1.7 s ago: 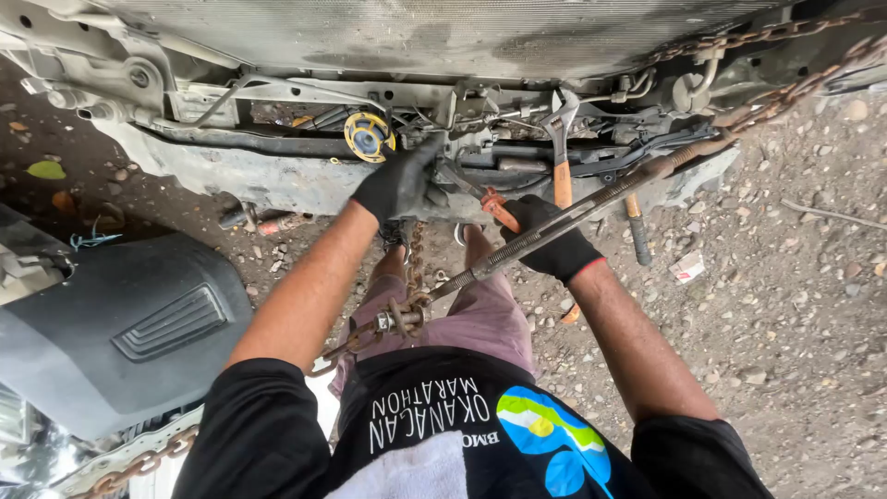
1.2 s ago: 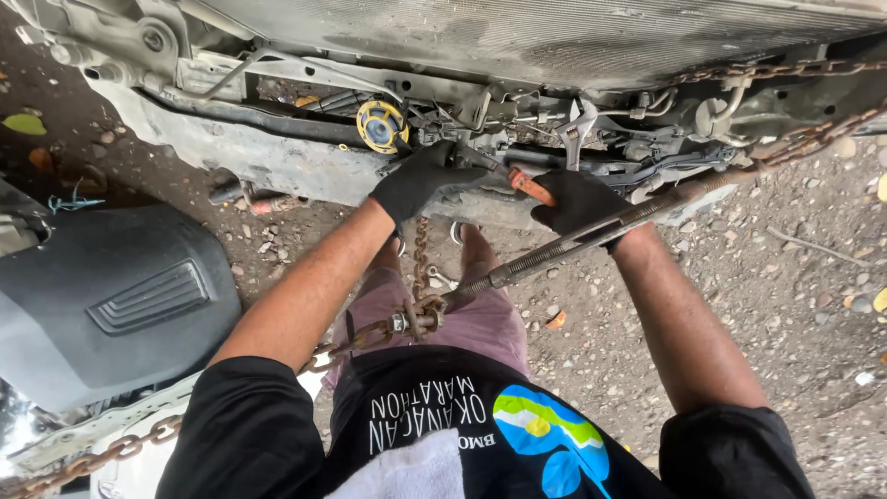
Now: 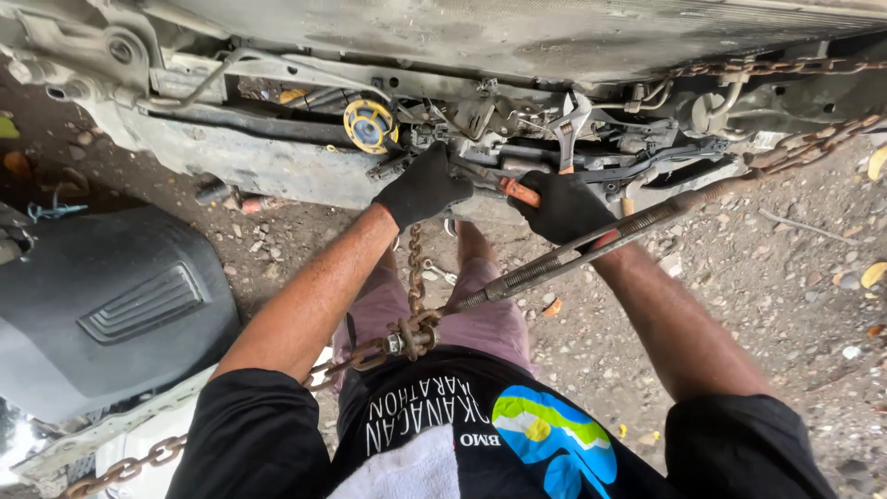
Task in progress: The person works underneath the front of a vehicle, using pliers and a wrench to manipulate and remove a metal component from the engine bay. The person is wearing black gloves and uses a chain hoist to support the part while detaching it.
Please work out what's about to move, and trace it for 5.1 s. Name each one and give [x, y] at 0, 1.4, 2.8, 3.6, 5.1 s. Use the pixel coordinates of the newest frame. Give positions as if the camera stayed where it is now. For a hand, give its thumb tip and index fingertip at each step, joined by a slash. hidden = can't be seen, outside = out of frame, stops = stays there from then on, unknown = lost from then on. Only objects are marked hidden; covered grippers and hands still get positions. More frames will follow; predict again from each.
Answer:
orange-handled pliers: [504, 183] [505, 185] [510, 173] [534, 161] [448, 188]
gray metal latch bracket: [475, 116] [475, 116] [532, 96] [541, 109] [525, 107]
left hand: [470, 187]/[463, 166] [476, 190]/[467, 159] [582, 46]/[562, 39] [581, 76]/[545, 73] [580, 52]/[542, 56]
right hand: [514, 201]/[519, 190] [522, 215]/[525, 192] [525, 203]/[524, 196] [565, 182]/[563, 177] [439, 215]/[434, 201]

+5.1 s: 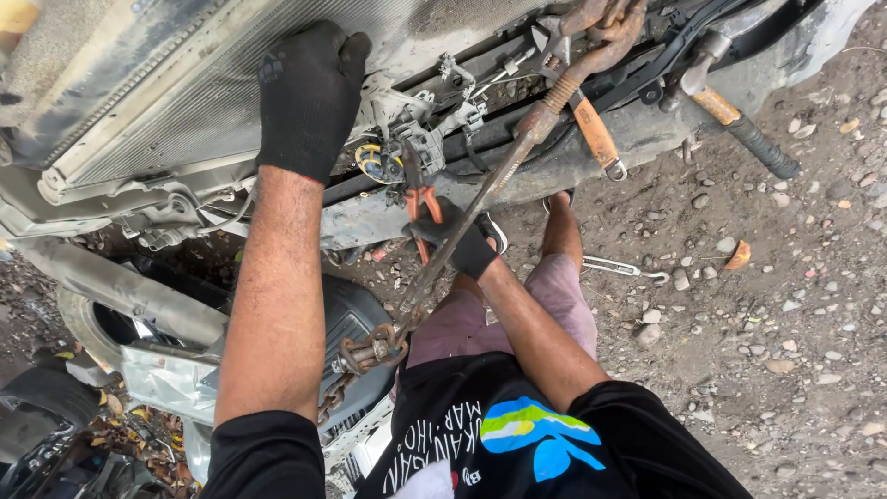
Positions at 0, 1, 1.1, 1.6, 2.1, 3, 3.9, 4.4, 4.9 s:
orange-handled pliers: [420, 198] [426, 210] [426, 209] [418, 203] [439, 192] [484, 157] [470, 157] stops
gray metal latch bracket: [381, 105] hidden hidden hidden hidden [412, 118] [410, 135] [396, 131] [409, 133]
left hand: [367, 36]/[346, 61] [370, 23]/[376, 33] [371, 28]/[378, 38] [400, 36]/[372, 47] [392, 41]/[369, 55] [428, 178]/[424, 175] [422, 189]/[427, 176] [406, 177]/[419, 174] [422, 173]/[432, 170]
right hand: [416, 226]/[416, 215] [411, 233]/[402, 225] [412, 234]/[400, 222] [399, 224]/[383, 199] [432, 213]/[426, 208] [511, 188]/[505, 162] [491, 174]/[491, 164] [481, 172]/[468, 142] [471, 186]/[484, 172]

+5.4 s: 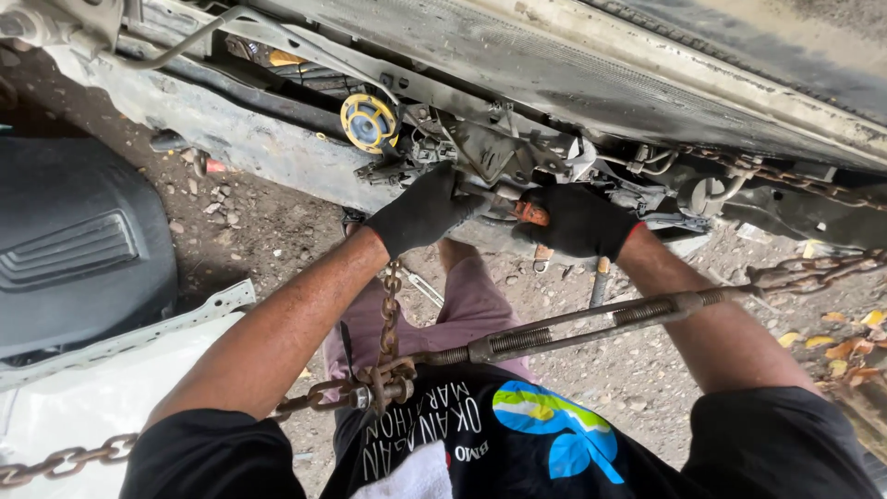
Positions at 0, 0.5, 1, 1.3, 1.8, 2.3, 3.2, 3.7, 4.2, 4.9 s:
orange-handled pliers: [521, 209] [514, 209] [513, 206] [518, 210] [514, 211] [504, 220] [506, 213] [521, 211] [520, 221] [527, 210]
left hand: [484, 205]/[472, 186] [478, 199]/[470, 191] [478, 195]/[473, 187] [479, 202]/[478, 188] [481, 203]/[475, 188] [480, 201]/[469, 183] [484, 207]/[477, 189] [482, 204]/[482, 203] [489, 193]/[486, 194] [482, 209]/[474, 196]
right hand: [514, 236]/[524, 210] [522, 237]/[513, 213] [518, 227]/[508, 224] [504, 231]/[513, 233] [501, 231]/[518, 227] [520, 255]/[507, 238] [505, 233]/[508, 222] [521, 238]/[526, 225] [510, 245]/[519, 247] [525, 232]/[532, 217]

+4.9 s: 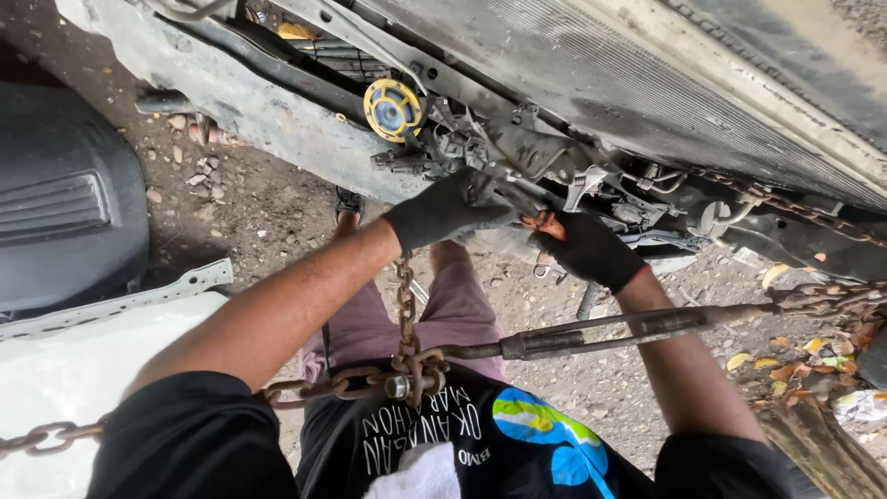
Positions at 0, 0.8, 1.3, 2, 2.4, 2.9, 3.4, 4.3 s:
orange-handled pliers: [538, 219] [468, 215] [451, 205] [409, 203] [423, 200] [427, 198] [451, 212] [429, 196]
gray metal latch bracket: [529, 152] [533, 136] [533, 139] [540, 135] [535, 119] [509, 120] [527, 132] [521, 131]
left hand: [506, 214]/[495, 200] [474, 180]/[485, 173] [479, 180]/[485, 171] [520, 218]/[503, 175] [516, 209]/[500, 169] [498, 200]/[485, 182] [512, 210]/[509, 176] [512, 211]/[503, 184]
right hand: [534, 240]/[541, 226] [457, 241]/[445, 215] [434, 228]/[424, 219] [397, 207]/[389, 192] [405, 209]/[396, 195] [407, 207]/[406, 189] [437, 225]/[417, 219] [409, 205]/[402, 188]

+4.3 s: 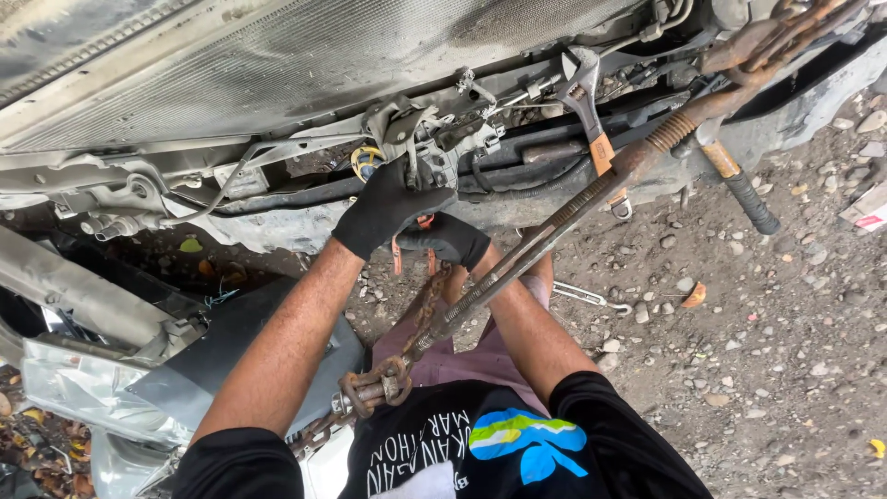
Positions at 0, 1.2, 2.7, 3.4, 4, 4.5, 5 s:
orange-handled pliers: [419, 223] [449, 210] [498, 162] [472, 172] [485, 186] [412, 199] [434, 210]
gray metal latch bracket: [402, 132] [418, 120] [442, 115] [429, 122] [398, 114] [422, 89] [421, 79]
left hand: [447, 196]/[437, 178] [441, 172]/[449, 175] [451, 182]/[446, 167] [435, 186]/[421, 182] [397, 146]/[365, 90] [428, 51]/[420, 39] unknown
right hand: [401, 240]/[392, 231] [434, 238]/[425, 228] [502, 176]/[507, 162] [484, 199]/[493, 176] [488, 211]/[498, 199] [412, 224]/[387, 202] [430, 234]/[409, 212]

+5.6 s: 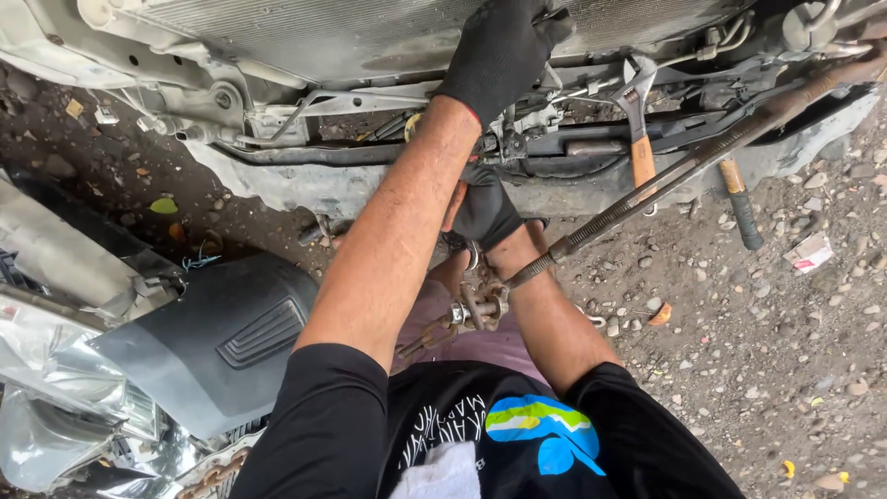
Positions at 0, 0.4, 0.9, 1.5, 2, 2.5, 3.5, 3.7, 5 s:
orange-handled pliers: [459, 191] [463, 179] [421, 112] [442, 138] [464, 127] [463, 104] [449, 104] [447, 104] [461, 117]
gray metal latch bracket: [543, 67] [554, 64] [548, 62] [535, 73] [554, 78] [554, 78] [545, 87] [539, 82] [555, 100]
left hand: [568, 28]/[550, 10] [571, 35]/[557, 28] [573, 49]/[561, 44] [571, 61]/[544, 46] [449, 210]/[448, 95] [433, 116]/[437, 59] [419, 92]/[423, 68] [435, 110]/[416, 80] [440, 112]/[437, 79]
right hand: [454, 165]/[433, 160] [465, 147]/[441, 135] [470, 139]/[449, 125] [470, 131]/[462, 133] [467, 132]/[440, 121] [459, 114]/[431, 96] [547, 118]/[545, 63] [539, 105]/[550, 61] [567, 106]/[570, 72]

